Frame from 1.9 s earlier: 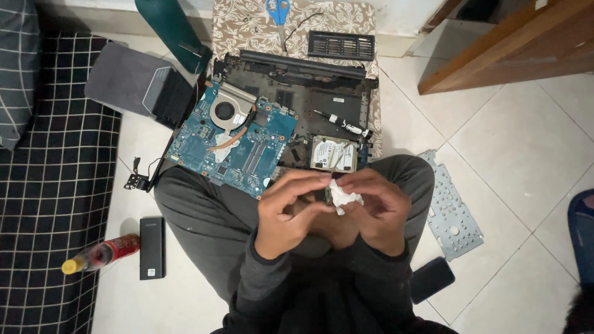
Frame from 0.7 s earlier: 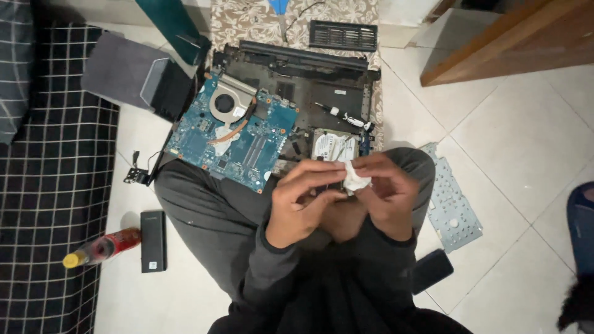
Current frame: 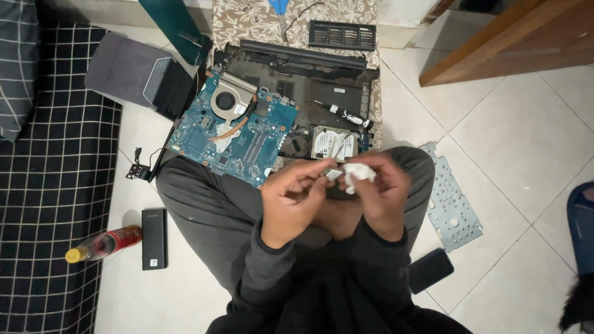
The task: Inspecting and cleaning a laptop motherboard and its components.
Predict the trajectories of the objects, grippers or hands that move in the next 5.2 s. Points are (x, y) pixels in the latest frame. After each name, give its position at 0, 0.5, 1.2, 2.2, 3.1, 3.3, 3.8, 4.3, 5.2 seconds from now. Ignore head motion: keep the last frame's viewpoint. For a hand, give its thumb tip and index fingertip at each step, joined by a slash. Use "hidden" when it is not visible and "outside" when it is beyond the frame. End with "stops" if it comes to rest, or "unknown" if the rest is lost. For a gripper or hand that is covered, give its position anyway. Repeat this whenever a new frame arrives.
crumpled white tissue: (358, 174) (350, 176) (362, 172) (332, 185) (329, 182) (334, 176) (341, 172) stops
small wireless card with white label: (333, 174) (330, 170) (335, 187) (324, 174) (320, 170) (329, 167) (329, 173) (325, 176) (331, 171)
left hand: (325, 178)/(326, 160) (328, 177)/(319, 150) (333, 188)/(331, 182) (324, 177)/(321, 164) (317, 168)/(309, 152) (326, 170)/(325, 163) (339, 189)/(325, 158) (332, 186)/(326, 161) (333, 187)/(333, 158)
right hand: (350, 170)/(350, 161) (332, 172)/(333, 159) (353, 164)/(349, 160) (330, 191)/(328, 163) (329, 191)/(328, 164) (328, 183)/(333, 162) (331, 183)/(340, 167) (334, 180)/(338, 167) (330, 177)/(332, 164)

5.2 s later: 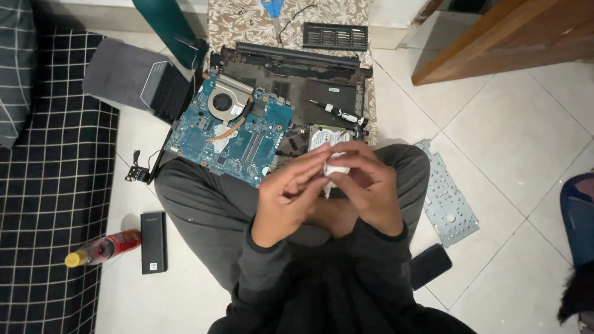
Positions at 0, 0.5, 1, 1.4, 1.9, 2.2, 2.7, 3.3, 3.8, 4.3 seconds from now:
crumpled white tissue: (336, 168) (351, 194) (357, 192) (363, 185) (366, 184) (365, 184) (360, 174) (308, 159) (369, 94) (398, 104)
small wireless card with white label: (328, 167) (316, 176) (324, 181) (327, 173) (329, 175) (332, 179) (326, 166) (302, 148) (256, 143) (314, 149)
left hand: (329, 183)/(328, 154) (307, 187)/(311, 157) (317, 191)/(322, 168) (328, 185)/(322, 165) (329, 185)/(321, 171) (328, 183)/(327, 193) (327, 180)/(317, 152) (297, 156)/(297, 145) (253, 148)/(250, 148) (320, 151)/(316, 142)
right hand: (326, 173)/(328, 161) (334, 180)/(324, 180) (333, 183)/(333, 183) (339, 169)/(339, 173) (342, 166)/(340, 169) (339, 173)/(335, 167) (333, 163)/(338, 156) (308, 161)/(307, 150) (371, 101)/(377, 95) (395, 100)/(383, 99)

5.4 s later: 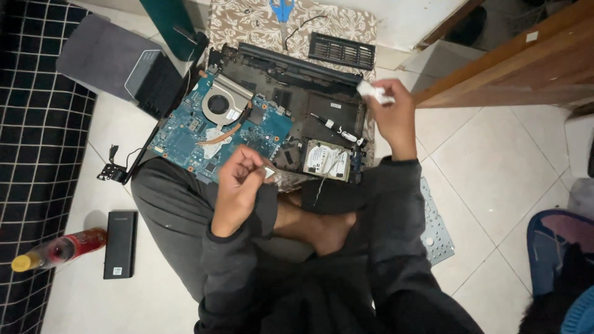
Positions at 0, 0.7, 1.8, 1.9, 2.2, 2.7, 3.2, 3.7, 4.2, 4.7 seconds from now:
blue laptop motherboard with fan: (223, 135) (223, 135) (220, 140) (214, 141) (231, 155) (281, 134) (335, 115) (351, 108) (292, 138) (232, 139)
crumpled white tissue: (373, 92) (351, 93) stops
small wireless card with white label: (268, 172) (301, 167) (281, 192) hidden hidden hidden hidden hidden hidden (321, 177)
left hand: (262, 169)/(260, 166) (275, 168)/(277, 163) (170, 153)/(162, 163) (157, 159)/(151, 167) (159, 167)/(152, 168) (231, 190)/(222, 172) (283, 174)/(281, 143) (283, 183)/(266, 143) (271, 197)/(286, 161) (230, 212)/(238, 159)
right hand: (365, 96)/(374, 85) (301, 169)/(297, 163) (286, 195)/(272, 200) (281, 193)/(271, 194) (311, 182)/(303, 194) (360, 170)/(355, 190) (386, 164)/(373, 182) (393, 170)/(376, 181) (338, 207)/(342, 167) (333, 177)/(321, 165)

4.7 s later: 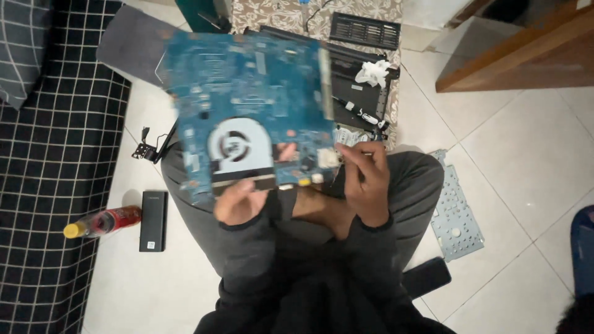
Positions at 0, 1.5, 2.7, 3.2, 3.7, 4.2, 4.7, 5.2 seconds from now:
blue laptop motherboard with fan: (252, 113) (192, 99) (295, 118) (340, 165) (328, 122) (337, 124) (333, 120) (331, 120)
small wireless card with white label: (340, 153) (386, 155) (356, 174) (366, 187) (352, 175) (334, 183) stops
left hand: (250, 182)/(258, 133) (242, 158)/(235, 128) (290, 183)/(302, 153) (314, 205)/(319, 175) (306, 189)/(297, 164) (314, 179)/(305, 159) (311, 177)/(301, 156) (306, 176)/(299, 162)
right hand: (352, 153)/(340, 141) (385, 159)/(399, 146) (363, 177)/(367, 165) (369, 187)/(386, 176) (355, 178)/(360, 165) (344, 179)/(343, 173) (340, 177)/(341, 172) (339, 179)/(340, 173)

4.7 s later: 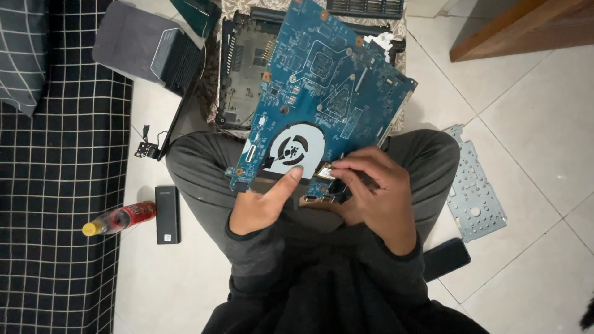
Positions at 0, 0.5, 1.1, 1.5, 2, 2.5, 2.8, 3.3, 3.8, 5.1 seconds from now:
blue laptop motherboard with fan: (320, 108) (318, 107) (316, 105) (316, 103) (316, 105) (307, 101) (313, 107) (311, 106) (316, 103) (309, 100)
left hand: (303, 169)/(292, 147) (298, 169)/(291, 154) (290, 162)/(290, 152) (290, 162)/(289, 149) (286, 163)/(284, 146) (285, 167)/(280, 145) (297, 182)/(292, 163) (289, 190)/(286, 162) (297, 177)/(290, 152) (293, 185)/(288, 164)
right hand: (335, 168)/(335, 162) (334, 169)/(333, 163) (335, 163)/(331, 160) (330, 159)/(336, 147) (328, 168)/(328, 157) (322, 177)/(320, 160) (319, 189)/(324, 165) (314, 201)/(333, 164) (317, 188)/(335, 160) (336, 182)/(332, 159)

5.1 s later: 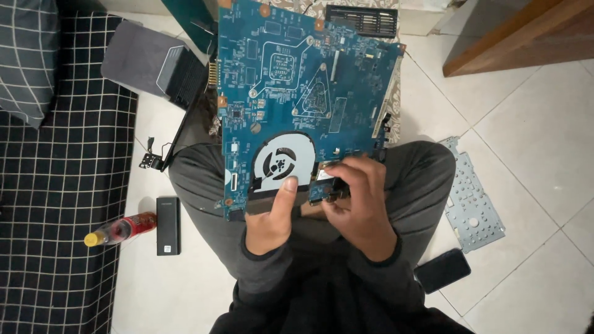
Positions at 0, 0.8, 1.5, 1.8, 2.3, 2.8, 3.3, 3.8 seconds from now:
blue laptop motherboard with fan: (306, 111) (310, 106) (302, 105) (316, 107) (323, 102) (326, 105) (342, 108) (342, 111)
small wireless card with white label: (326, 173) (329, 169) (330, 166) (335, 172) (337, 170) (340, 172) (355, 177) (353, 177)
left hand: (291, 192)/(287, 173) (295, 210)/(296, 191) (306, 191)/(292, 168) (314, 186)/(300, 161) (318, 187)/(311, 167) (316, 196)/(309, 170) (312, 203)/(303, 182) (306, 205)/(302, 184)
right hand: (333, 190)/(328, 167) (337, 183)/(332, 164) (336, 189)/(402, 135) (368, 182)/(368, 157) (369, 169)/(371, 148) (374, 168)/(373, 147) (384, 181)/(383, 162) (392, 171)/(386, 152)

